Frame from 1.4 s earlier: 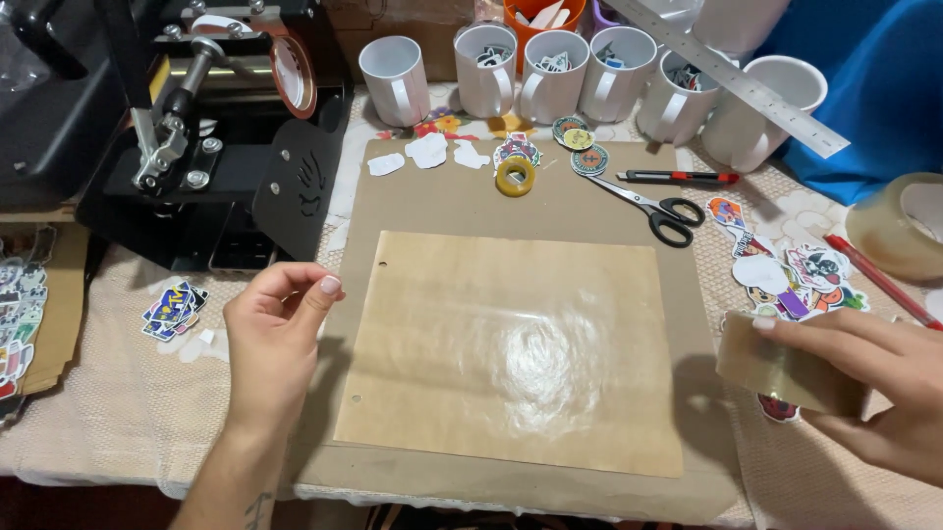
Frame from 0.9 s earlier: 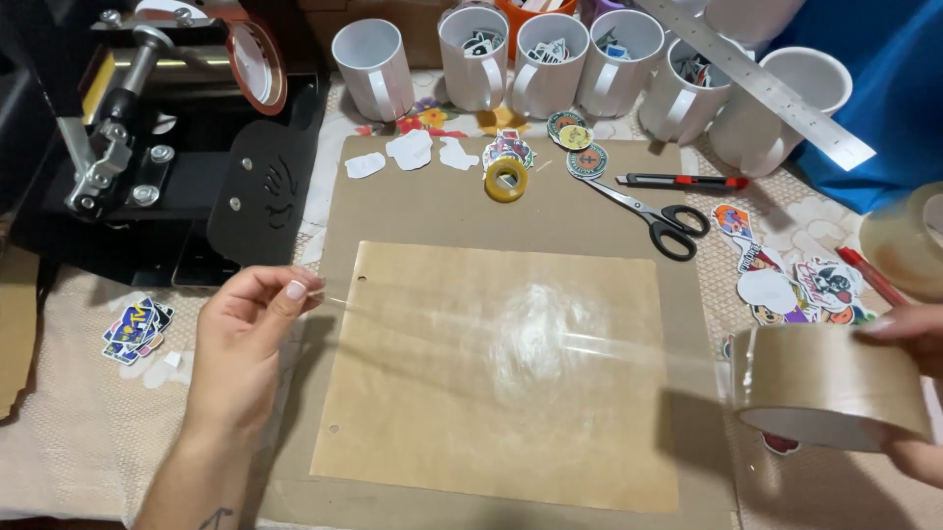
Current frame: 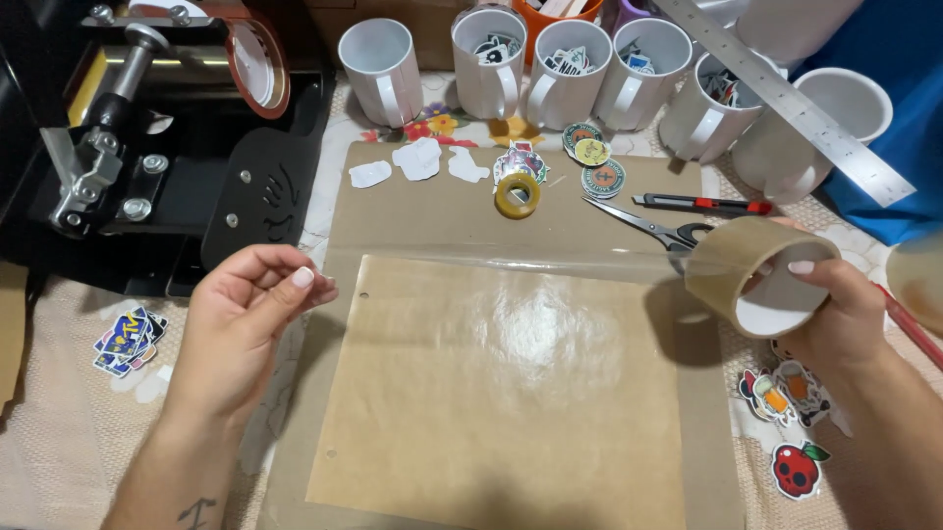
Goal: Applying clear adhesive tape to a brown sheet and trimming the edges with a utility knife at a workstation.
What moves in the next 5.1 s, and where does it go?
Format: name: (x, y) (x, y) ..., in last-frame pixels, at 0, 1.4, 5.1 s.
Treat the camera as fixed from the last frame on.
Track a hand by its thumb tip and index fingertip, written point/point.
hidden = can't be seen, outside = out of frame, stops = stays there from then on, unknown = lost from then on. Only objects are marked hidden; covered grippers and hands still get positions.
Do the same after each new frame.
tan packing tape roll: (760, 277) (759, 322) (782, 340)
left hand: (307, 275)/(307, 264) (345, 276)/(345, 283) (353, 274)/(346, 278)
right hand: (807, 270)/(771, 239) (794, 362)/(790, 277) (796, 356)/(761, 306)

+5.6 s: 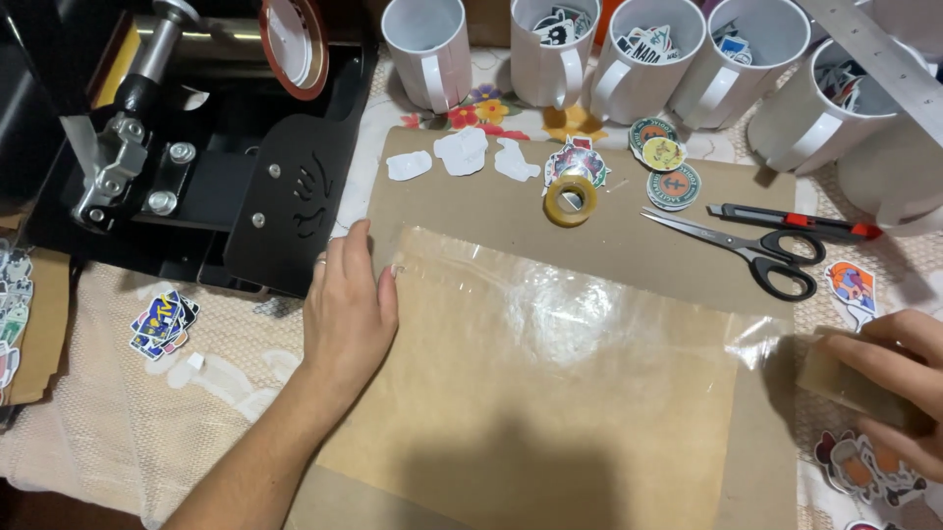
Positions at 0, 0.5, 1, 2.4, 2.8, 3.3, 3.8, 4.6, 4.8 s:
tan packing tape roll: (860, 386) (853, 377) (843, 376) (878, 366) stops
black and red utility knife: (794, 222) (794, 222) (794, 222) (783, 220) (835, 193) (766, 390) (771, 382) (753, 371) (754, 376)
left hand: (388, 270)/(368, 224) (475, 352)/(467, 268) (613, 407)/(641, 312) (702, 457)/(737, 368) (699, 459)/(738, 370) stops
right hand: (862, 423)/(832, 336) (853, 415)/(819, 336) (826, 404)/(802, 343) (847, 226)/(836, 228) (854, 219)/(887, 212) (749, 446)/(784, 398) (774, 432)/(797, 390) (742, 421)/(770, 383) (744, 431)/(769, 395)

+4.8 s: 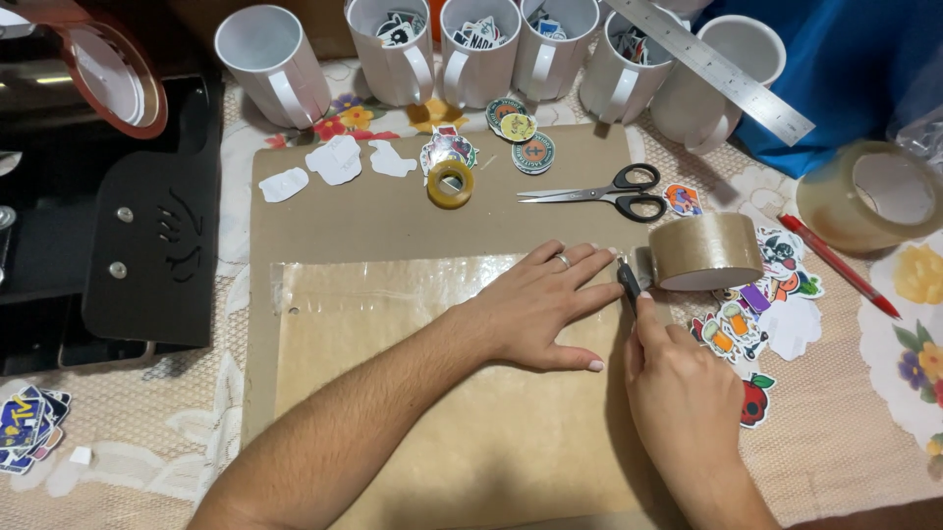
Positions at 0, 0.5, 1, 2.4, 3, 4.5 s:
tan packing tape roll: (704, 250) (704, 250) (704, 253) (538, 248) (523, 254) (262, 234)
black and red utility knife: (632, 290) (654, 346) (730, 216) (593, 190) (576, 196) (399, 303)
left hand: (602, 367)/(618, 289) (603, 367)/(612, 285) (604, 368)/(615, 290) (399, 355)/(323, 299) (411, 355)/(360, 272) (253, 308)/(200, 253)
right hand: (636, 336)/(646, 301) (664, 393)/(671, 352) (719, 287)/(719, 202) (564, 228)/(559, 232) (537, 236)/(535, 224) (438, 337)/(412, 296)

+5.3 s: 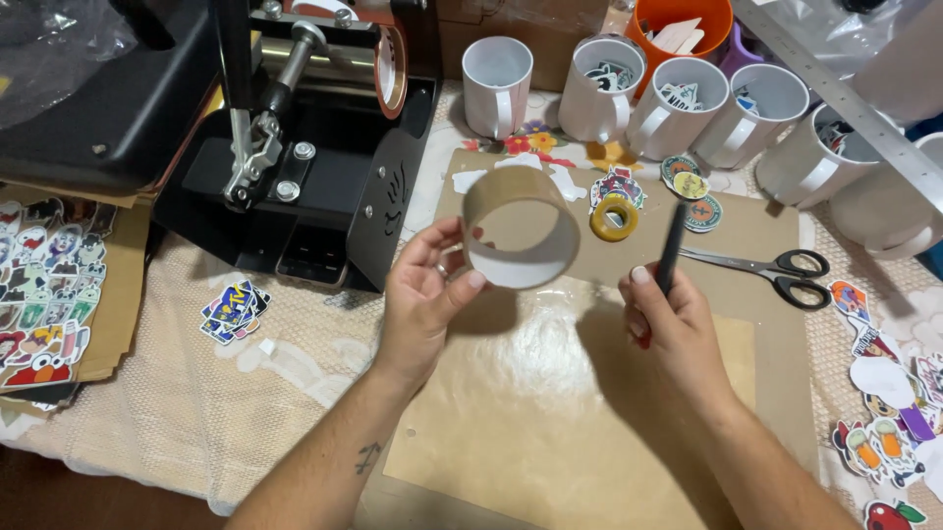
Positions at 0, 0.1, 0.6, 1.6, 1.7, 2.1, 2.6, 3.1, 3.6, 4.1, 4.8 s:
tan packing tape roll: (520, 227) (548, 250) (653, 249) (643, 251) (640, 252) (637, 253) (639, 265) (697, 368) (691, 365) (654, 377) (729, 449)
black and red utility knife: (666, 262) (676, 247) (729, 263) (717, 263) (716, 265) (715, 262) (724, 262) (879, 359) (860, 365) (738, 409) (827, 489)
left hand: (482, 271)/(456, 216) (507, 290)/(489, 229) (575, 359)/(546, 297) (547, 348)/(489, 282) (547, 350)/(494, 281) (552, 352)/(504, 269) (523, 311)/(475, 248) (568, 323)/(625, 315) (600, 368)/(605, 344) (580, 362)/(578, 350) (500, 352)/(499, 350)
right hand: (627, 271)/(631, 284) (620, 281)/(641, 268) (659, 265)/(672, 261) (651, 271)/(676, 278) (650, 271)/(677, 278) (647, 272)/(677, 278) (654, 284)/(678, 288) (739, 347)/(769, 356) (743, 344)/(770, 362) (682, 396)/(729, 334) outside/(768, 504)

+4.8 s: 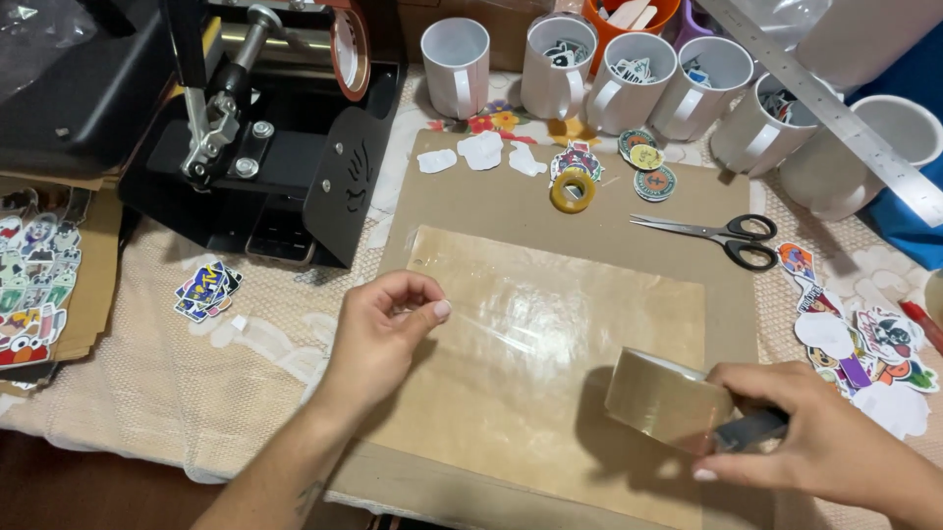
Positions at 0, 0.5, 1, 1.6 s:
tan packing tape roll: (667, 400) (795, 443) (810, 398) (782, 363)
black and red utility knife: (751, 430) (890, 431) (848, 373) (786, 329)
left hand: (453, 317)/(452, 315) (405, 310)/(403, 305) (394, 288)/(391, 289) (401, 270)/(385, 227)
right hand: (689, 481)/(701, 448) (823, 451)/(857, 457) (811, 402)/(871, 426) (757, 350)/(837, 374)

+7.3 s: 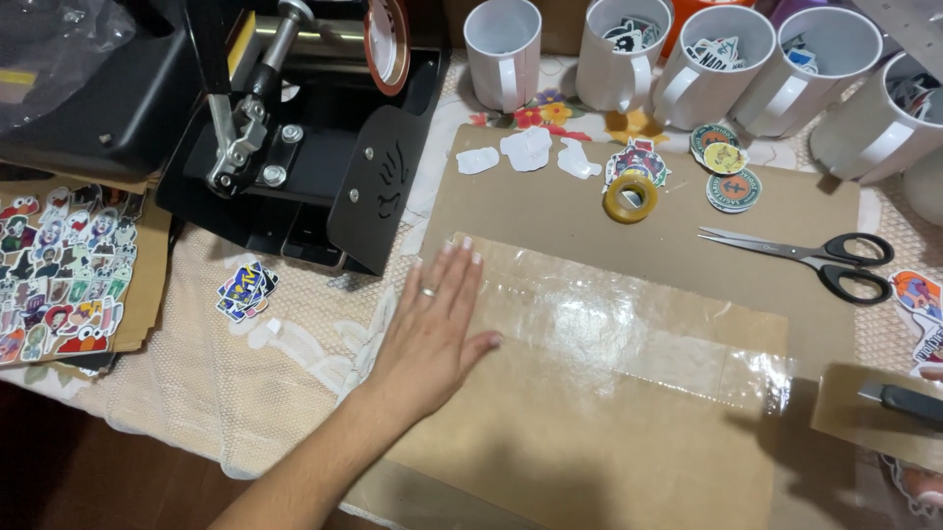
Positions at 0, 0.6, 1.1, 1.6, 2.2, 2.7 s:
tan packing tape roll: hidden hidden (896, 423) (892, 425) (873, 421) (870, 422)
black and red utility knife: hidden hidden (942, 424) (938, 425) (915, 421) (939, 430)
left hand: (501, 336)/(475, 264) (547, 378)/(551, 309) (629, 446)/(622, 335) (719, 474)/(714, 352) (745, 495)/(758, 385) (746, 512)/(778, 395)

